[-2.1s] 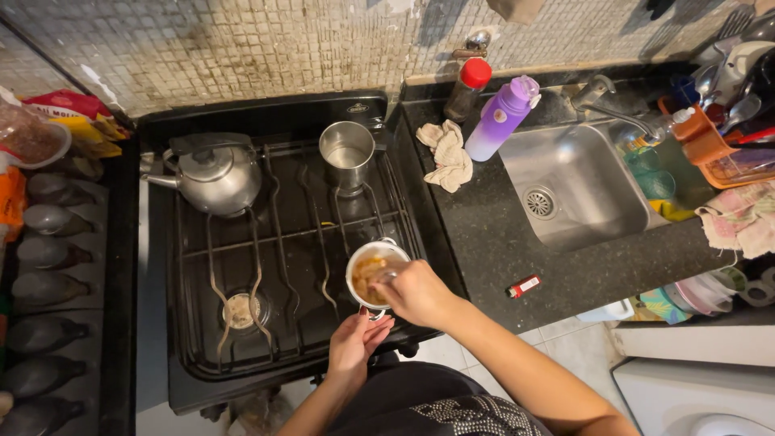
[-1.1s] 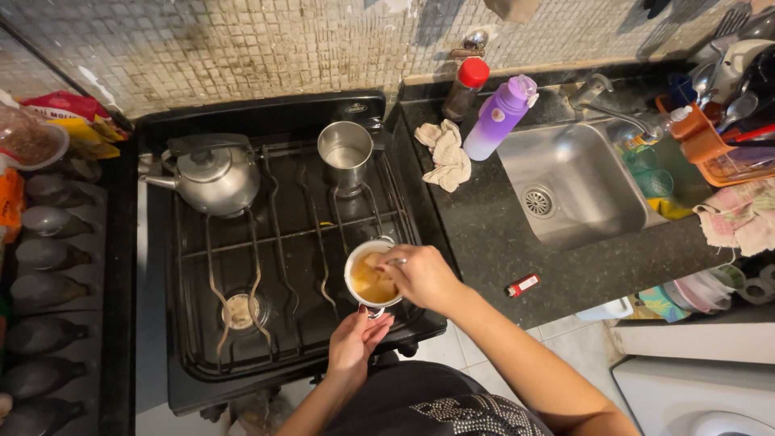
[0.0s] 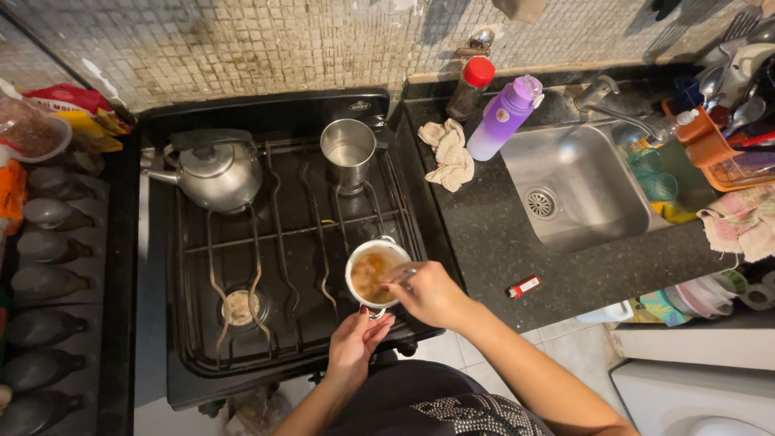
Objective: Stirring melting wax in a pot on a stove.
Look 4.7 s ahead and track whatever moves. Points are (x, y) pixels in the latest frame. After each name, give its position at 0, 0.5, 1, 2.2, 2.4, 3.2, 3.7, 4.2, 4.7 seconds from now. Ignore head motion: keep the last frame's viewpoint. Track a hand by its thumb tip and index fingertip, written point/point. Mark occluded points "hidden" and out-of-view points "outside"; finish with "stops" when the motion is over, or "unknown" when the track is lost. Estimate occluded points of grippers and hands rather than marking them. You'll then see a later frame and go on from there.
metal spoon: (395, 281) (399, 286) (402, 296) (403, 283) (412, 279) (411, 284) stops
right hand: (392, 287)/(392, 283) (396, 293)/(394, 285) (400, 297)/(396, 289) (400, 285)/(397, 280) (408, 283)/(403, 278) (406, 283)/(402, 278) (410, 289)/(408, 289) (403, 283)/(401, 280) (405, 281)/(401, 279)

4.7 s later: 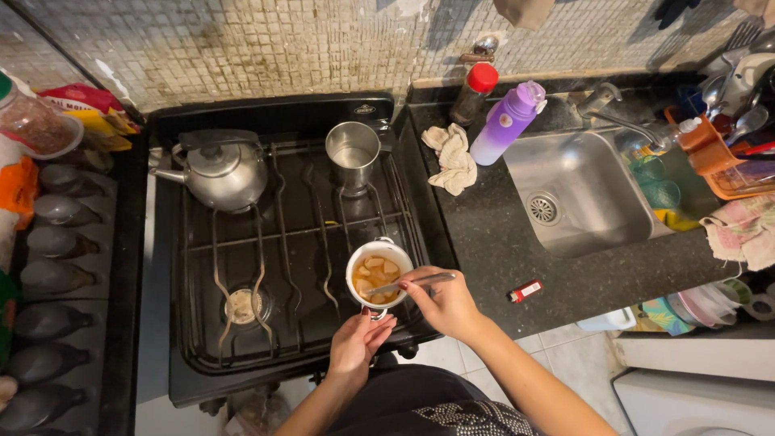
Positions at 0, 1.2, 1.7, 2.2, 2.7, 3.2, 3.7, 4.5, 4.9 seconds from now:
metal spoon: (408, 285) (403, 283) (408, 268) (408, 281) (405, 273) (407, 267) (406, 292) stops
right hand: (407, 283)/(403, 281) (401, 282)/(399, 278) (404, 272)/(404, 269) (403, 288)/(404, 288) (398, 276)/(394, 273) (401, 273)/(400, 272) (402, 295)/(401, 293) (393, 296)/(391, 292) (404, 293)/(403, 290)

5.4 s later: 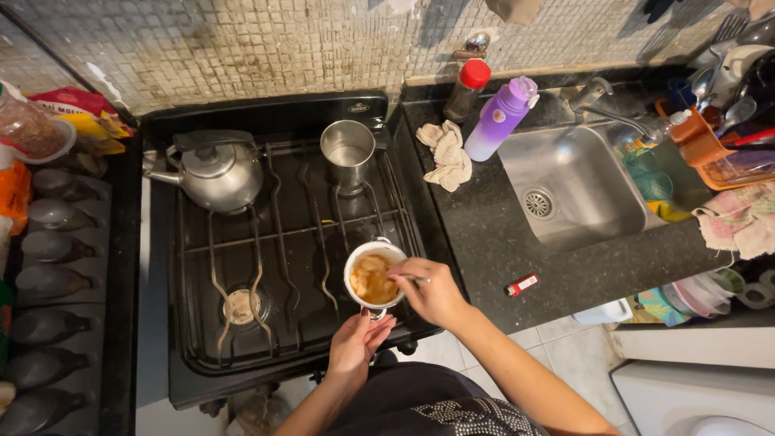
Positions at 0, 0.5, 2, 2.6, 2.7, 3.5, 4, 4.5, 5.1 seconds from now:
metal spoon: (402, 277) (402, 274) (398, 291) (399, 296) (400, 286) (403, 289) (411, 270) (409, 287) (409, 271)
left hand: (364, 312)/(376, 315) (364, 312)/(376, 316) (364, 312)/(378, 316) (364, 312)/(377, 316) (364, 313)/(377, 315) (363, 312)/(376, 315) (363, 313)/(375, 316) (365, 312)/(377, 317) (375, 326)/(381, 322)
right hand: (395, 278)/(392, 275) (398, 280)/(397, 276) (397, 292)/(394, 288) (398, 297)/(396, 294) (396, 290)/(393, 287) (397, 292)/(395, 289) (408, 273)/(405, 268) (405, 288)/(403, 285) (406, 275)/(406, 272)

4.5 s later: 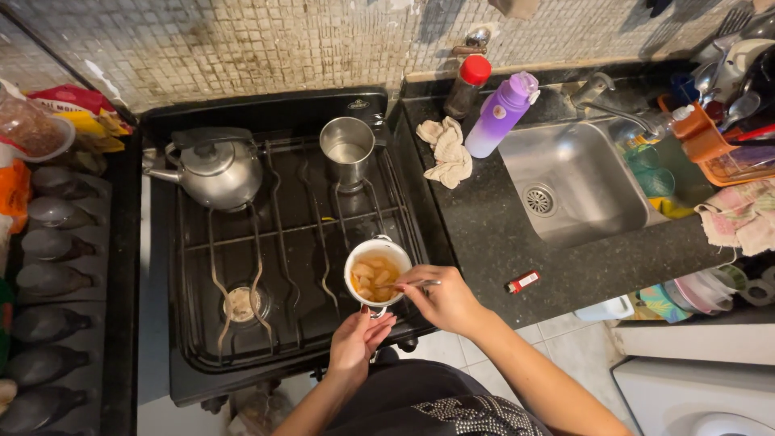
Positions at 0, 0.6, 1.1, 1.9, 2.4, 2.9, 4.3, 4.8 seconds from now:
metal spoon: (407, 285) (407, 269) (408, 277) (405, 270) (411, 281) (406, 281) (415, 290) (402, 295)
left hand: (363, 310)/(376, 314) (373, 324)/(379, 319) (370, 323)/(381, 323) (363, 319)/(375, 324) stops
right hand: (403, 286)/(401, 283) (404, 273)/(403, 270) (402, 283)/(401, 281) (402, 275)/(398, 271) (403, 286)/(400, 282) (399, 281)/(394, 276) (408, 294)/(406, 291) (394, 301)/(394, 298)

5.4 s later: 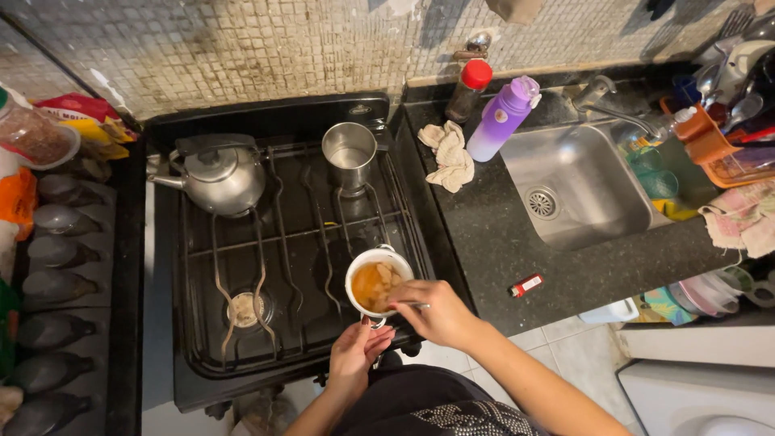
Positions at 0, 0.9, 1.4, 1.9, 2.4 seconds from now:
metal spoon: (401, 303) (426, 252) (420, 251) (424, 252) (425, 262)
right hand: (397, 302)/(394, 297) (431, 251)/(425, 251) (423, 254)/(417, 253) (425, 256)/(419, 256) (417, 267)/(411, 266)

